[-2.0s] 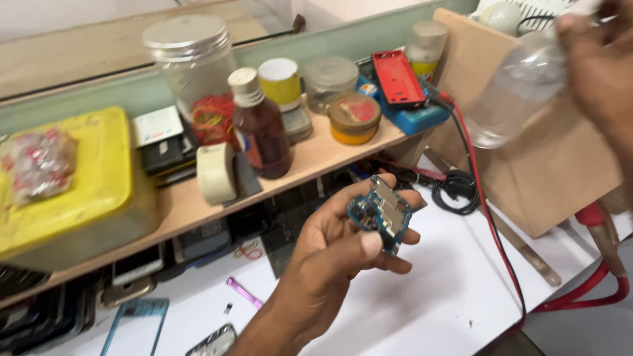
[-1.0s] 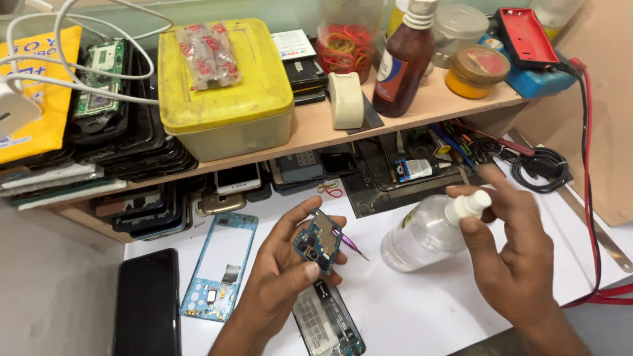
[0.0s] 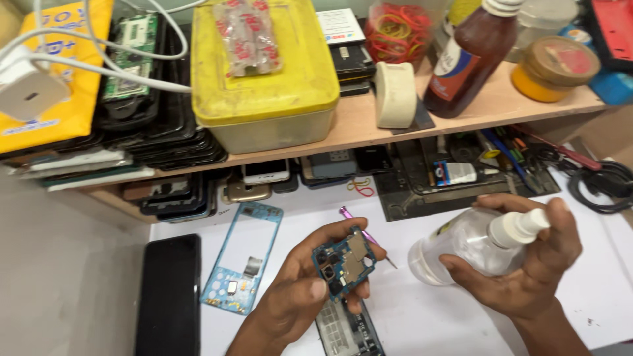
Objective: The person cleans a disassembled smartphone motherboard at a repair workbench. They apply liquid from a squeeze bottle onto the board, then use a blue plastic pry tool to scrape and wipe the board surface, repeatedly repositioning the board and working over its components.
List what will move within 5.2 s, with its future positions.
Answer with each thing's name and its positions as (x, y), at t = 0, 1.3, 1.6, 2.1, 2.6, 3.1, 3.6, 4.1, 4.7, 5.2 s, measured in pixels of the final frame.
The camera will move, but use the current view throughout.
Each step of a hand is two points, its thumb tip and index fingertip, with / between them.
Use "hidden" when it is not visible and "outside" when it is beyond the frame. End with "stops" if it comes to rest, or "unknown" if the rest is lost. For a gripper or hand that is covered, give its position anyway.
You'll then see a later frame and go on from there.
blue smartphone motherboard: (345, 262) (350, 258) (351, 259) (323, 229) (316, 228) (327, 236) (330, 239) (343, 248) (349, 251) (353, 250)
clear spray bottle: (473, 246) (421, 299) (422, 293) (501, 216) (532, 198) (535, 197) (546, 194) (588, 187) (543, 203) (543, 203)
left hand: (321, 280)/(361, 223) (329, 291)/(362, 222) (327, 296)/(362, 223) (287, 233)/(336, 207) (280, 231)/(325, 213) (290, 243)/(332, 223) (299, 253)/(332, 223) (324, 279)/(356, 210) (331, 287)/(363, 216) (338, 287)/(361, 204)
right hand: (446, 261)/(554, 208) (382, 318)/(397, 254) (383, 313)/(401, 251) (479, 217)/(564, 175) (521, 188)/(571, 171) (501, 204)/(585, 170) (516, 199)/(604, 174) (576, 194)/outside (478, 115)/(497, 98) (474, 144)/(470, 119)

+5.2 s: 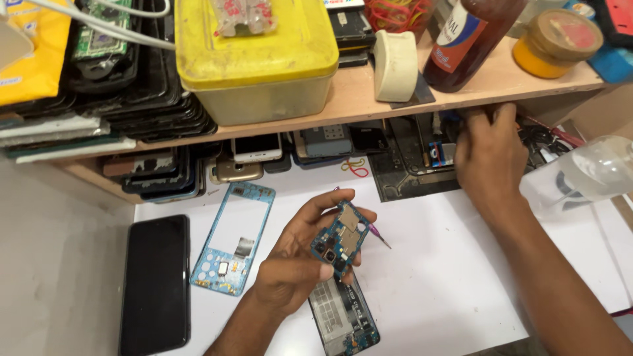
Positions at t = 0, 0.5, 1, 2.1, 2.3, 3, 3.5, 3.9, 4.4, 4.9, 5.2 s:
blue smartphone motherboard: (341, 238) (309, 221) (291, 266) (315, 264) (315, 267) (296, 246) (318, 266) (326, 276) stops
blue toothbrush: hidden (404, 233) (329, 250) (402, 232) (412, 250) (476, 214) (475, 234) (444, 242) (449, 249) (377, 263) (379, 279)
black phone chassis with exposed internals: (343, 314) (343, 314) (328, 290) (381, 246) stops
left hand: (324, 276)/(351, 192) (307, 260)/(305, 178) (298, 305)/(285, 226) (313, 297)/(303, 233) (307, 303)/(298, 239) (295, 281)/(277, 226) (312, 300)/(300, 243) (317, 313)/(309, 250) (321, 314)/(310, 243) (316, 308)/(310, 252) (318, 307)/(313, 254)
right hand: (467, 134)/(464, 108) (398, 261)/(401, 242) (324, 337)/(333, 277) (430, 264)/(425, 253) (433, 274)/(432, 250) (488, 250)/(474, 241) (477, 257)/(484, 249) (459, 267)/(461, 250) (453, 265)/(456, 250) (398, 275)/(384, 257) (398, 287)/(385, 272)

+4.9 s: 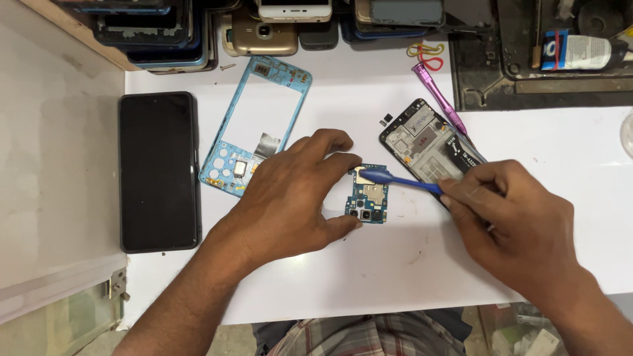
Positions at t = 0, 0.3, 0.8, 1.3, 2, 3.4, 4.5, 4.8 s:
blue toothbrush: (432, 188) (431, 207) (420, 210) (428, 209) (441, 214) (428, 206) (458, 192) (453, 165)
right hand: (457, 206)/(445, 182) (453, 219)/(442, 200) (441, 221)/(428, 204) (453, 222)/(443, 205) (466, 228)/(457, 210) (449, 216)/(439, 199) (472, 201)/(468, 183) (464, 175)/(471, 150)

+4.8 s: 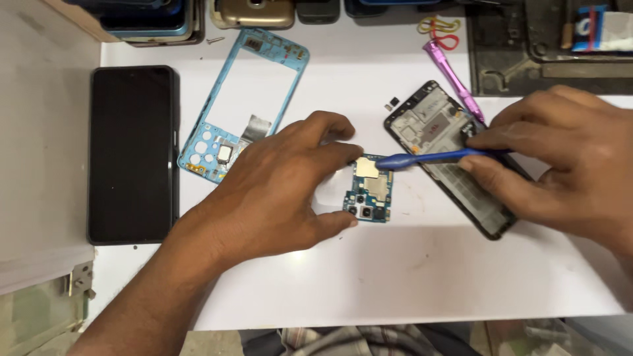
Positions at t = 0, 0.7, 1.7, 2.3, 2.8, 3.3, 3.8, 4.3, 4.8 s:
blue toothbrush: (460, 153) (459, 88) (427, 138) (429, 140) (431, 140) (432, 141) (433, 138) (439, 136) (438, 151)
left hand: (347, 223)/(354, 154) (342, 220)/(362, 136) (331, 218)/(352, 153) (333, 215)/(354, 157) stops
right hand: (473, 165)/(481, 136) (491, 83)/(478, 71) (425, 146)/(423, 136) (427, 146)/(425, 137) (429, 147)/(427, 138) (431, 146)/(429, 137) (431, 144)/(431, 136) (443, 142)/(441, 133) (445, 157)/(444, 146)

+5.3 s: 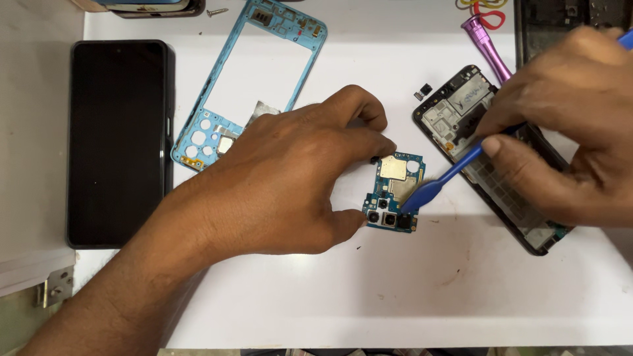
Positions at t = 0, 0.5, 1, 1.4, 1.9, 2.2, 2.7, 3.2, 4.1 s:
blue toothbrush: (489, 142) (498, 134) (500, 138) (508, 112) (502, 122) (497, 139) (485, 137) (466, 139) (477, 116)
right hand: (502, 147)/(498, 137) (510, 134)/(505, 119) (515, 138)/(508, 126) (520, 116)/(523, 105) (509, 133)/(507, 117) (497, 149)/(495, 135) (485, 140)/(485, 129) (464, 147)/(466, 135) (472, 118)/(478, 115)

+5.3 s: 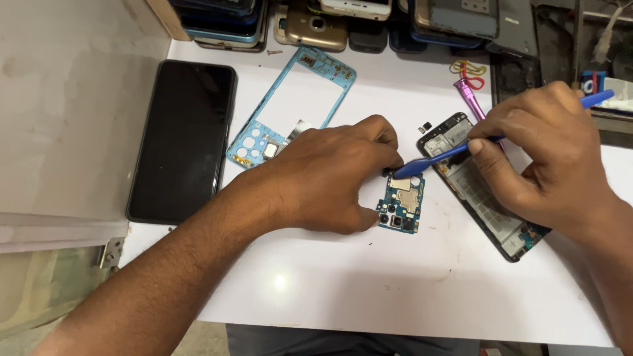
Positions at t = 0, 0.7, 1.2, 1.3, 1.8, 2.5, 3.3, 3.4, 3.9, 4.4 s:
blue toothbrush: (482, 141) (475, 154) (488, 150) (489, 149) (491, 151) (502, 144) (505, 146) (511, 139) stops
right hand: (474, 144)/(480, 142) (471, 158)/(472, 153) (482, 155)/(485, 150) (482, 154)/(485, 149) (487, 156)/(488, 147) (495, 149)/(498, 143) (500, 156)/(499, 146) (500, 145)/(501, 140) (499, 151)/(498, 141) (499, 151)/(498, 143)

